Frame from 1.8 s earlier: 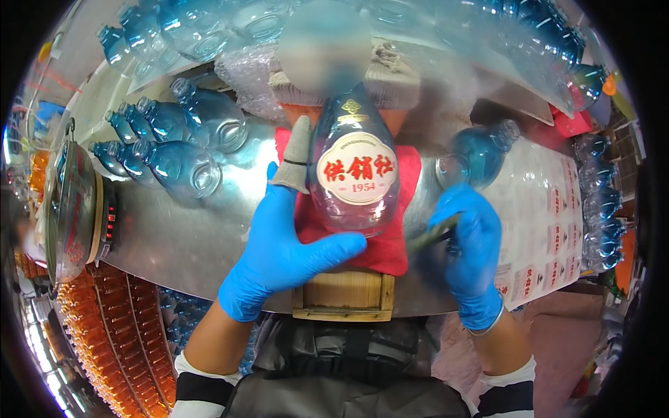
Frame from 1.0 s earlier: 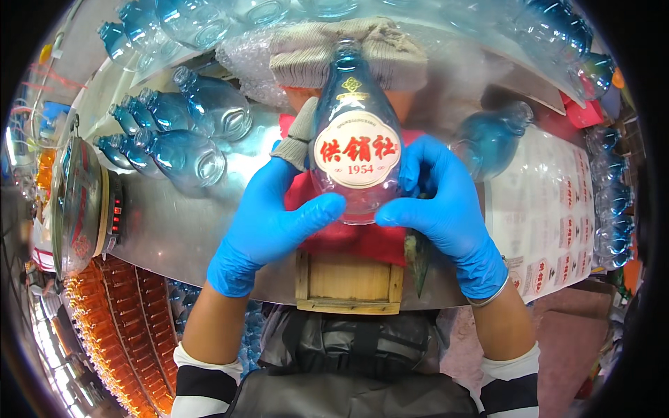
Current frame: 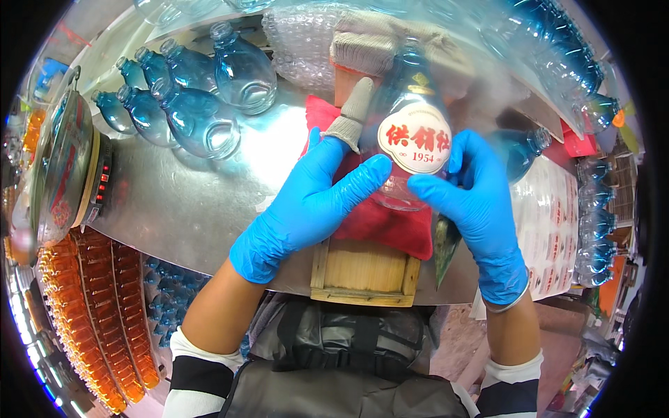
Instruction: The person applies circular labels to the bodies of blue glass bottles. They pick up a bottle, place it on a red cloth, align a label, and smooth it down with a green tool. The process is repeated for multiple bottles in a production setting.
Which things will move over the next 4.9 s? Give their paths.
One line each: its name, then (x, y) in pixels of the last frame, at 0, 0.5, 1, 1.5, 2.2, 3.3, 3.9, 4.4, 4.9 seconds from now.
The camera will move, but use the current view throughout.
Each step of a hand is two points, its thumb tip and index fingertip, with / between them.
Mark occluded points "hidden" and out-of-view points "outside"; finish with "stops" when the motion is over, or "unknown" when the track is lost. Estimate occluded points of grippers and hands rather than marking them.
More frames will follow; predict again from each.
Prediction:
blue glass bottle with round label: (410, 131) (409, 131) (411, 132) (412, 133) (390, 132) (408, 135) (408, 134) (417, 135) (567, 353)
green scraper: (445, 246) (459, 240) (495, 148) (431, 243) (447, 192) (467, 144) (477, 153) (495, 165) hidden
left hand: (386, 165)/(364, 94) (383, 151)/(361, 91) (386, 155)/(356, 85) (401, 212)/(329, 74) (385, 214)/(328, 85) (395, 163)/(408, 93) (406, 214)/(426, 140) (328, 62)/(353, 54) (344, 55)/(365, 27)
right hand: (408, 181)/(455, 175) (428, 174)/(445, 170) (515, 139)/(516, 118) (448, 255)/(437, 245) (456, 219)/(458, 217) (462, 143)/(478, 117) (483, 146)/(494, 126) (438, 45)/(423, 53) (548, 382)/(559, 364)

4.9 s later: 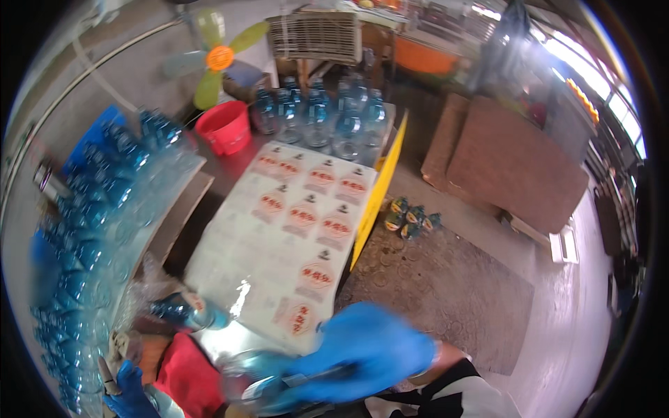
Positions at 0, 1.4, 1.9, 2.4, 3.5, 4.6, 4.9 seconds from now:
green scraper: hidden hidden hidden hidden hidden (118, 404) (242, 338)
blue glass bottle: hidden hidden hidden hidden hidden outside (157, 383)
left hand: (125, 384)/(113, 364) (177, 394)/(170, 382) outside unknown

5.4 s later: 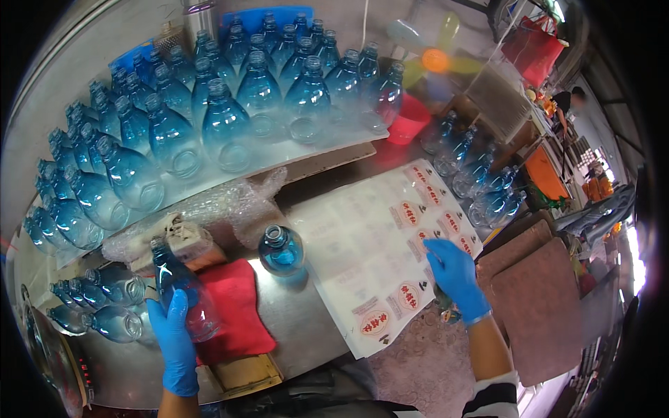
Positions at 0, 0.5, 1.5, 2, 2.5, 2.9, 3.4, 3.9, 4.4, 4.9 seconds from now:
green scraper: (441, 298) (421, 255) (416, 191) (378, 237) (268, 348) (228, 328) (252, 327) (253, 356) (253, 353) (256, 341)
blue glass bottle: (184, 293) (184, 295) (172, 281) (198, 290) (193, 293) (190, 287) (195, 294) stops
round white label with red characters: (421, 176) (421, 176) (381, 190) (327, 241) (185, 363) (149, 333) (168, 315) (178, 313) (180, 312) (175, 317)
left hand: (178, 295)/(165, 277) (177, 299)/(166, 279) (167, 297)/(166, 283) (210, 312)/(186, 270) (196, 313)/(183, 271) (176, 313)/(182, 267) (196, 311)/(185, 276) (181, 286)/(187, 271) (178, 281)/(189, 265) (189, 325)/(175, 277)
right hand: (431, 255)/(429, 242) (409, 224)/(388, 211) (392, 186)/(392, 170) (389, 211)/(383, 211) (211, 330)/(216, 322) (180, 306)/(179, 299) (212, 290)/(233, 287) (221, 319)/(234, 313) (220, 314)/(230, 309) (219, 312)/(229, 303)

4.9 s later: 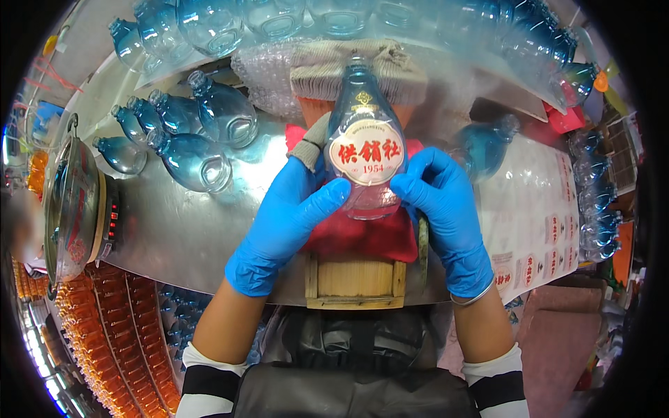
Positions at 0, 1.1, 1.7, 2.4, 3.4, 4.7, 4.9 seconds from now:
green scraper: (422, 240) (423, 246) (433, 227) (427, 204) (397, 216) (396, 233) (364, 228)
round white label with red characters: (367, 153) (369, 143) (366, 143) (367, 145) (372, 156) (372, 171) (371, 177)
left hand: (350, 182)/(334, 120) (352, 187)/(335, 118) (349, 186)/(330, 119) (357, 187)/(332, 118) (341, 208)/(324, 108) (365, 164)/(347, 124) (386, 158)/(364, 136)
right hand: (391, 184)/(407, 178) (398, 182)/(411, 173) (440, 152)/(429, 156) (437, 186)/(442, 186) (404, 249)/(385, 255) (405, 263)/(385, 258) (393, 252)/(371, 241)

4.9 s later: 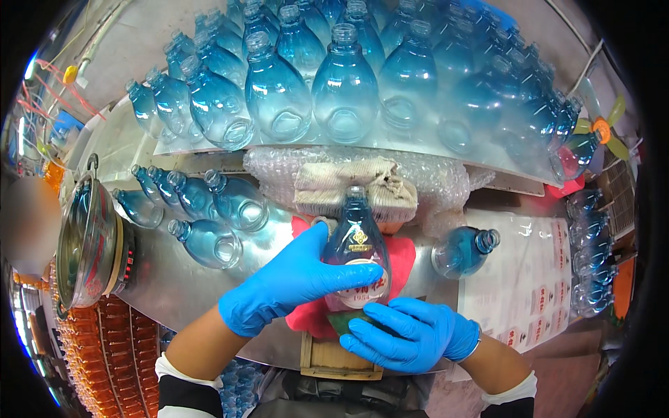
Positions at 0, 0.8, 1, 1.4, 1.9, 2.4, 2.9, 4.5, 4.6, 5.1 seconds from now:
green scraper: (350, 323) (349, 329) (392, 317) (380, 206) (435, 318) (398, 334) (396, 320) (415, 312) (416, 313) (410, 315)
round white label with red characters: (360, 282) (359, 282) (361, 281) (366, 285) (364, 265) (360, 256) (357, 267) (353, 275) stops
left hand: (372, 273)/(359, 240) (369, 230)/(373, 236) (359, 209)/(374, 230) (370, 317)/(338, 233) (357, 326)/(319, 224) (342, 291)/(324, 224) (345, 275)/(335, 219) (331, 279)/(337, 228) (331, 279)/(337, 228) (324, 268)/(337, 228)
right hand: (372, 341)/(353, 335) (375, 344)/(351, 340) (383, 327)/(367, 307) (364, 220)/(368, 183) (434, 260)/(424, 279) (376, 294)/(389, 292) (367, 272)/(390, 264) (378, 275)/(390, 268) (379, 275)/(390, 269) (378, 263)/(389, 270)

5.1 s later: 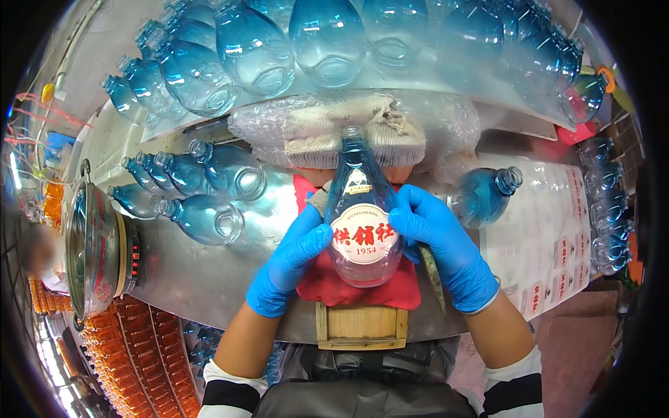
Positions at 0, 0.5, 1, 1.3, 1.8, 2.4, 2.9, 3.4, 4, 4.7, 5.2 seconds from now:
green scraper: (432, 274) (428, 272) (434, 272) (435, 267) (442, 263) (422, 225) (412, 221) (370, 158) (379, 316) (453, 282) (455, 279)
round white label with red characters: (364, 234) (369, 233) (370, 230) (367, 219) (366, 221) (363, 233) (356, 232) (381, 231) stops
left hand: (328, 228)/(341, 185) (334, 214)/(346, 185) (335, 225)/(342, 183) (335, 215)/(342, 178) (334, 237)/(327, 173) (377, 278)/(337, 213) (377, 280)/(324, 196) (394, 282)/(332, 191) (389, 274)/(331, 203) (383, 277)/(356, 217) (359, 247)/(330, 183)
right hand: (388, 216)/(402, 224) (390, 206)/(403, 220) (393, 222)/(402, 221) (399, 215)/(403, 219) (433, 196)/(424, 214) (417, 213)/(432, 217) (415, 210)/(429, 209) (372, 170)/(366, 140) (406, 324)/(378, 318) (429, 290)/(448, 267) (432, 285)/(454, 261)

